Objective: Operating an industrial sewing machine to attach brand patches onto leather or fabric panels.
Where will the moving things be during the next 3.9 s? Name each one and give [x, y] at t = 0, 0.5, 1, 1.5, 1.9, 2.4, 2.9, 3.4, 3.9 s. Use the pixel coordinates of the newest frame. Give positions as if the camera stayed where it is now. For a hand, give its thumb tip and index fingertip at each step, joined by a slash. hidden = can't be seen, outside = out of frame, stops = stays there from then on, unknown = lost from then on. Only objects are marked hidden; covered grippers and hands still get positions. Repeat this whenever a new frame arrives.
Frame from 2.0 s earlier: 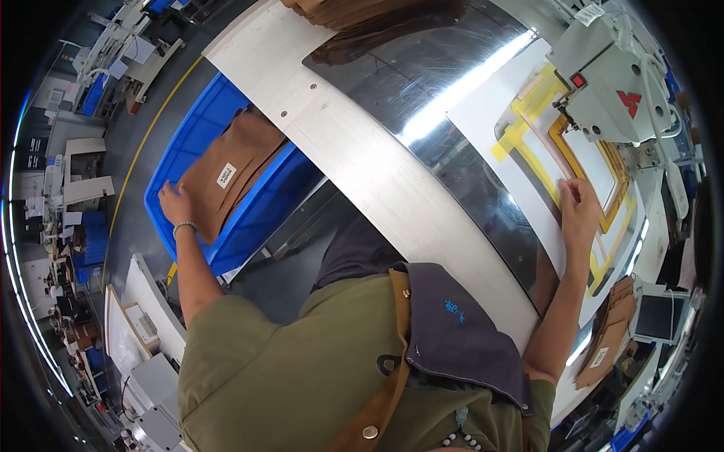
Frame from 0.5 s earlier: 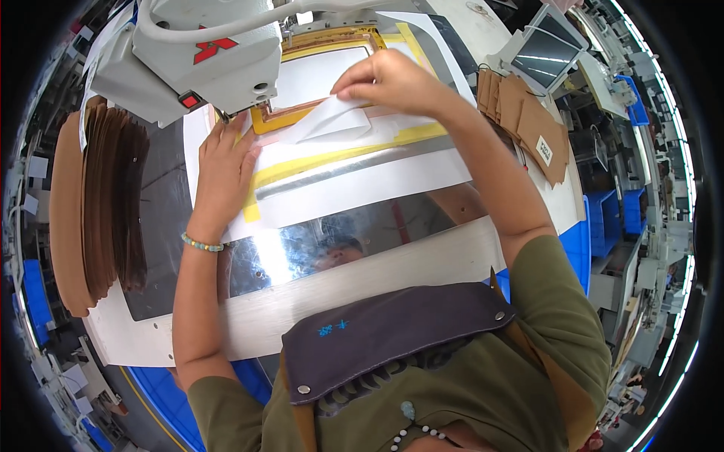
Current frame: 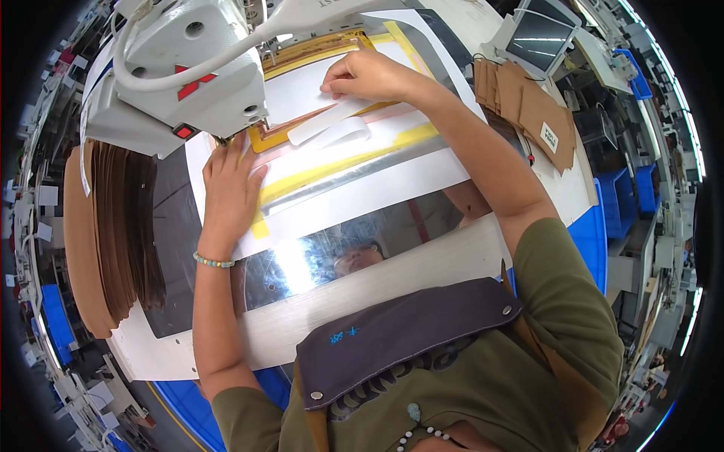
translucent white backing strip: [325, 120] [318, 91] [287, 106] [335, 91] [323, 99] [320, 100] [309, 110] [311, 104] [311, 104]
translucent white backing strip: [344, 133] [344, 133] [344, 133] [344, 133] [344, 133] [344, 133] [344, 133] [354, 161] [362, 184]
large brown fabric panel: [81, 237] [81, 237] [81, 237] [81, 237] [81, 237] [81, 237] [81, 237] [81, 237] [77, 262]
left hand: [257, 169]/[251, 144] [258, 167]/[248, 139] [262, 173]/[253, 143] [260, 168]/[251, 142] [262, 167]/[252, 141] [263, 166]/[251, 142] [271, 166]/[261, 143] [258, 167]/[247, 140] [111, 202]/[99, 192]
right hand: [329, 90]/[330, 91] [335, 86]/[329, 79] [295, 115]/[294, 113] [341, 72]/[340, 70] [370, 91]/[366, 85] [361, 64]/[359, 66] [269, 111]/[254, 118] [371, 166]/[344, 152] [388, 157]/[368, 159]

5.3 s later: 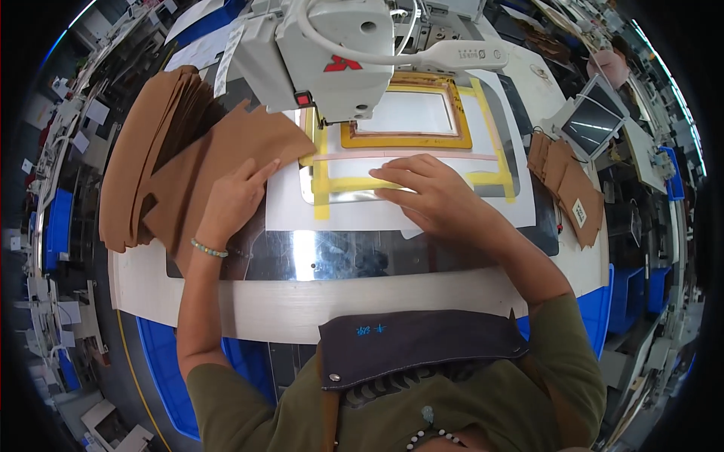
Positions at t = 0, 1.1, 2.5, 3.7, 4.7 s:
translucent white backing strip: [414, 228] [459, 208] stops
large brown fabric panel: [224, 167] [250, 166] [422, 127] [428, 123] [413, 119]
left hand: [256, 185]/[274, 162] [206, 192]/[188, 163] [306, 169]/[320, 152] [308, 172]/[313, 148] [314, 179]/[314, 153]
right hand: [403, 201]/[385, 193] [326, 181]/[320, 176] [491, 167]/[486, 159] [485, 178]/[490, 153] [488, 179]/[489, 156]

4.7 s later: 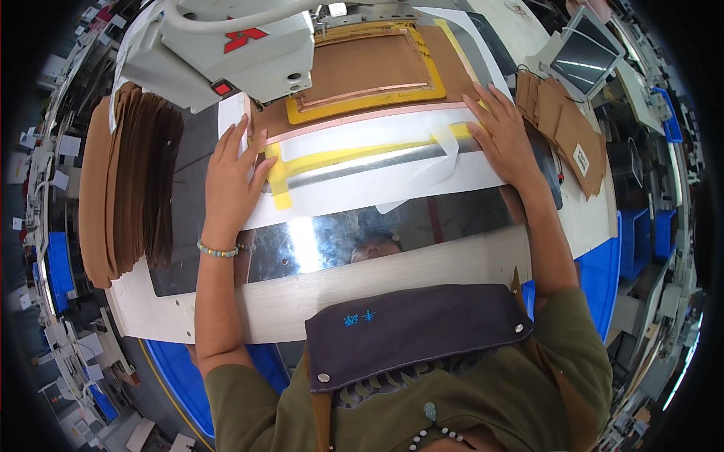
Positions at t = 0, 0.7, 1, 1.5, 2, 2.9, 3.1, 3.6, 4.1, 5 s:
large brown fabric panel: [360, 70] [390, 74] [400, 71] stops
brown pocket piece with white brand label: [579, 149] [579, 149] [571, 136] [583, 152] [566, 91] [341, 63] [346, 69] [365, 72] [360, 70] [352, 64]
left hand: [270, 160]/[264, 133] [260, 158]/[264, 131] [244, 159]/[251, 132] [225, 166]/[227, 138] [230, 160]/[234, 134] [282, 100]/[289, 87] [289, 99]/[302, 80] [291, 92]/[303, 76] [286, 93]/[300, 72] [273, 93]/[278, 80]
right hand: [470, 126]/[467, 98] [472, 124]/[479, 100] [586, 128]/[588, 122] [582, 152]/[585, 148] [573, 69]/[570, 60] [349, 73]/[334, 70] [342, 80]/[325, 77] [332, 106]/[311, 104] [328, 107]/[310, 109] [324, 105]/[306, 106]

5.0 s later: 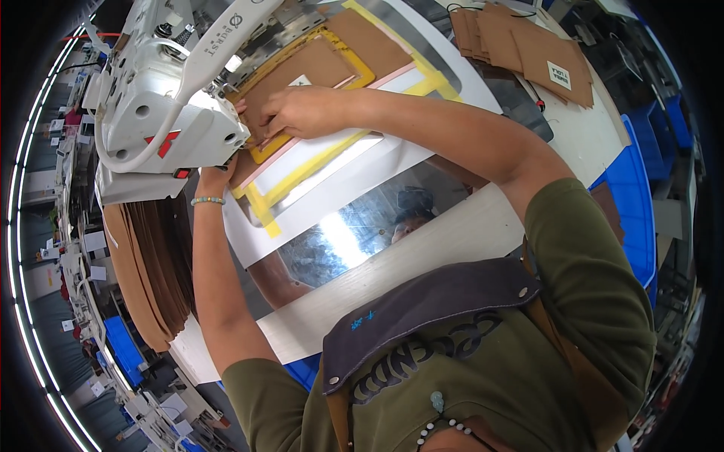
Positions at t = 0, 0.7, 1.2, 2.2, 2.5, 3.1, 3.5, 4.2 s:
large brown fabric panel: [308, 85] [308, 85] [308, 85] [320, 138] [306, 146] [277, 170] [267, 182] [244, 201]
brown pocket piece with white brand label: [296, 81] [313, 109] [323, 129] [328, 131] [324, 134] [294, 151] [280, 163] [251, 184]
left hand: [241, 138]/[240, 126] [213, 155]/[216, 148] [242, 170]/[244, 161] [305, 175]/[307, 143] [309, 175]/[305, 146] [314, 171]/[309, 142] [306, 170]/[299, 144] [278, 177]/[275, 154]
right hand: [286, 132]/[271, 139] [284, 126]/[265, 127] [297, 143]/[277, 146] [368, 108]/[354, 87] [364, 112]/[351, 91] [330, 131]/[323, 113] [314, 141]/[309, 125] [296, 164]/[285, 145]

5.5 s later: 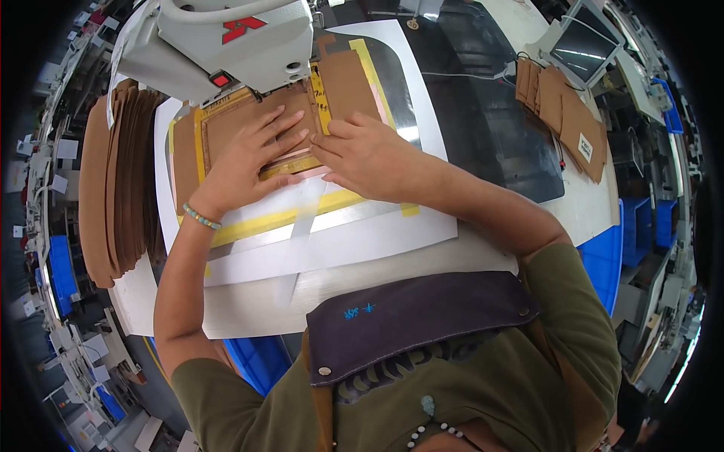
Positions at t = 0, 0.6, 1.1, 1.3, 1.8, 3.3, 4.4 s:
translucent white backing strip: [299, 235] [299, 235] [299, 235] [299, 235] [292, 210] hidden [368, 172]
large brown fabric panel: [262, 133] [264, 108] [268, 79] [269, 105] [269, 93] [198, 139] [222, 356]
brown pocket piece with white brand label: [258, 130] [255, 110] [243, 95] [262, 101] [249, 97] hidden [233, 372]
left hand: [296, 182]/[306, 134] [293, 153]/[300, 103] [285, 120]/[292, 86] [246, 128]/[242, 108] [198, 110]/[197, 100] [175, 115]/[170, 106] [169, 358]/[164, 357]
right hand: [328, 184]/[315, 150] [320, 157]/[313, 126] [330, 132]/[324, 104] [324, 143]/[315, 127] [315, 221]/[297, 217] [353, 173]/[346, 171] [387, 151]/[386, 146]

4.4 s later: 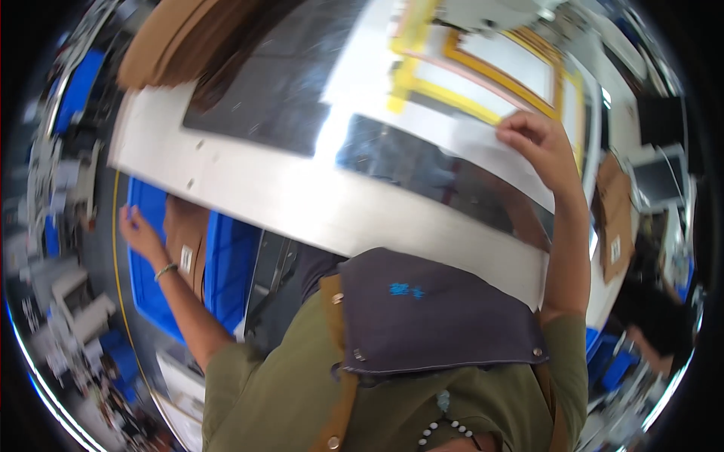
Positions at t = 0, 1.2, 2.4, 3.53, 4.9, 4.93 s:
translucent white backing strip: [481, 141] [520, 60] [522, 74] [526, 63] stops
large brown fabric panel: [158, 40] [158, 40] [158, 40] [183, 14] [313, 36] [314, 36]
left hand: [133, 208]/[128, 205] [430, 94]/[435, 53] [430, 87]/[435, 51] outside [314, 71]/[334, 54] [301, 73]/[316, 57]
right hand: [500, 137]/[498, 134] [495, 67]/[492, 61] [540, 92]/[538, 91] [527, 81]/[519, 73] [427, 82]/[419, 65] [425, 80]/[417, 62]

